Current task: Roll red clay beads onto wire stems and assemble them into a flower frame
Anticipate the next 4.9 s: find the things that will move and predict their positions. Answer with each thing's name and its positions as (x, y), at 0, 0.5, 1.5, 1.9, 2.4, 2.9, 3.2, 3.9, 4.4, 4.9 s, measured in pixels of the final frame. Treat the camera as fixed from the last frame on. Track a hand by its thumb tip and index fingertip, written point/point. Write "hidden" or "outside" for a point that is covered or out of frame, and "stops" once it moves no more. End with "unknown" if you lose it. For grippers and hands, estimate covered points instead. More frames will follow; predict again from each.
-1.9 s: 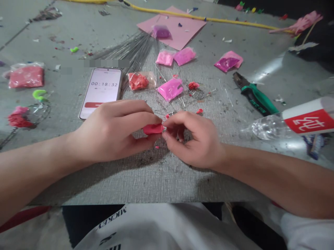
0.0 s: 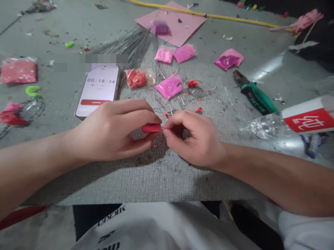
red clay lump: (151, 128) (149, 126) (144, 126) (144, 123) (143, 118) (146, 113) (147, 109) stops
left hand: (153, 133)/(158, 128) (151, 129)/(154, 126) (154, 132)/(161, 132) (150, 123)/(150, 124) (144, 119)/(139, 116) (158, 129)/(156, 137) (161, 132)/(156, 141) (159, 130)/(157, 140) (159, 129)/(157, 140) (158, 133)/(155, 140)
right hand: (168, 133)/(169, 135) (166, 131)/(163, 133) (162, 130)/(163, 130) (168, 125)/(161, 123) (166, 125)/(160, 126) (164, 133)/(157, 130) (162, 138)/(151, 135) (162, 136)/(155, 134) (164, 135)/(159, 137) (162, 138)/(162, 138)

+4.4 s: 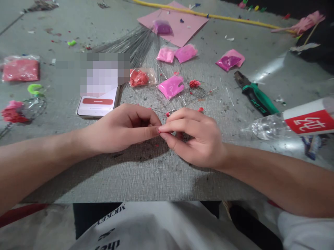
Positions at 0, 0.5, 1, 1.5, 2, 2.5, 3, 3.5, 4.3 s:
small red clay flower bud: (156, 146) (156, 146) (156, 146) (156, 146) (158, 142) (159, 136) (161, 129) (165, 137) (167, 138)
left hand: (161, 128)/(159, 139) (160, 133)/(156, 139) (157, 132)/(158, 136) (153, 146)/(157, 145) unknown
right hand: (165, 134)/(161, 136) (164, 137)/(164, 138) (161, 138)/(165, 132) (170, 127)/(172, 128) (170, 126)/(172, 128) (171, 125)/(173, 128) (171, 136)/(171, 139) (171, 144)/(168, 150) (168, 144)/(165, 152)

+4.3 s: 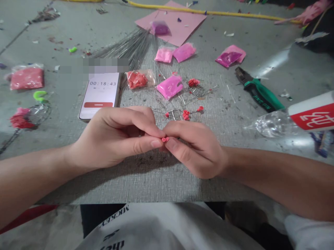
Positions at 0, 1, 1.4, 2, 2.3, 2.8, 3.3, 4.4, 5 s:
red clay lump: (146, 110) (146, 110) (146, 110) (146, 110) (146, 110) (146, 110) (146, 110) (153, 121) (151, 130)
small red clay flower bud: (164, 140) (164, 142) (164, 143) (164, 145) (165, 146) (163, 147) (163, 148) (157, 149) (157, 149)
left hand: (165, 147)/(163, 146) (164, 150)/(162, 148) (164, 150)/(162, 149) (163, 148)/(163, 148) (161, 148)/(165, 149) (162, 152)/(168, 151) (158, 151)/(167, 155) (154, 130)/(161, 122) (156, 134)/(161, 133)
right hand: (165, 145)/(164, 154) (165, 146)/(162, 153) (166, 149)/(166, 156) (165, 150)/(172, 160) (164, 153)/(174, 161) (160, 156)/(174, 158) (173, 133)/(176, 147) (170, 128)/(169, 128) (165, 134)/(163, 134)

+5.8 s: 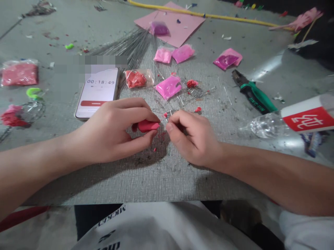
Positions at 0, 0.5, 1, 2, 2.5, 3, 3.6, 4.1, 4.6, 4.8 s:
red clay lump: (148, 126) (149, 128) (149, 128) (144, 119) (144, 126) (144, 122) (144, 117) (144, 117) (143, 111) hidden
left hand: (152, 130)/(152, 132) (155, 134)/(152, 135) (154, 133)/(156, 133) (148, 123)/(148, 120) (152, 132)/(159, 128) (153, 137)/(168, 127) (144, 114)/(141, 93) unknown
right hand: (167, 130)/(171, 135) (164, 131)/(161, 130) (167, 130)/(169, 135) (163, 133)/(162, 135) (161, 131)/(162, 131) (163, 128)/(163, 126) (168, 127)/(161, 126) (161, 130)/(161, 129) (159, 132)/(161, 132) (163, 128)/(158, 126)

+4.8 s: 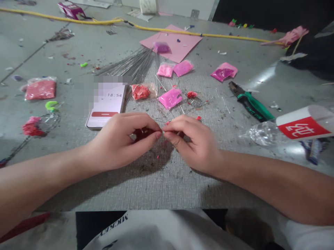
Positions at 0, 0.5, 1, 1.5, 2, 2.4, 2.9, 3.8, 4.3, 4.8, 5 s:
small red clay flower bud: (158, 157) (158, 157) (158, 157) (158, 157) (158, 157) (158, 157) (159, 158) (160, 149) (162, 142) (163, 138) (164, 138)
left hand: (159, 135)/(159, 136) (164, 139)/(161, 148) (165, 139)/(162, 147) (159, 144)/(158, 148) (158, 146)/(161, 149) (150, 150)/(162, 155) (155, 156)/(165, 161) (157, 157)/(165, 163) (164, 145)/(164, 147) (165, 141)/(164, 144) (165, 141)/(167, 143)
right hand: (167, 137)/(162, 135) (164, 146)/(155, 141) (165, 142)/(158, 140) (162, 148)/(161, 145) (158, 155)/(162, 142) (165, 145)/(171, 142) (165, 144)/(171, 141) (167, 141)/(171, 141) (171, 146)/(173, 153) (167, 151)/(168, 154) (167, 150)/(167, 154)

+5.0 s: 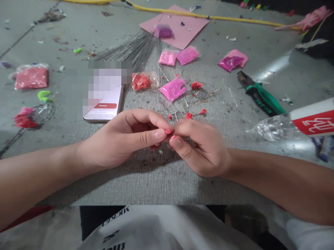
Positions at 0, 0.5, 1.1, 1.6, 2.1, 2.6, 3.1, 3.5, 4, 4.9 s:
red clay lump: (150, 112) (150, 112) (150, 112) (150, 112) (150, 112) (150, 112) (150, 112) (150, 112) (150, 112) (147, 122)
small red clay flower bud: (168, 131) (170, 132) (170, 132) (170, 136) (170, 138) (170, 143) (169, 147) (169, 151) (165, 150) (160, 150)
left hand: (168, 135)/(170, 137) (167, 137)/(174, 136) (168, 136)/(173, 136) (169, 141)/(173, 141) (171, 143)/(174, 145) (172, 149)/(176, 152) (173, 153)/(182, 157) (168, 160)/(185, 159) (158, 153)/(169, 156) (149, 128)/(154, 125)
right hand: (170, 145)/(170, 149) (170, 143)/(172, 149) (170, 142)/(172, 148) (170, 145)/(174, 152) (168, 147)/(179, 158) (167, 153)/(181, 160) (163, 161)/(179, 160) (161, 164)/(178, 160) (183, 130)/(186, 149) (179, 128)/(181, 144)

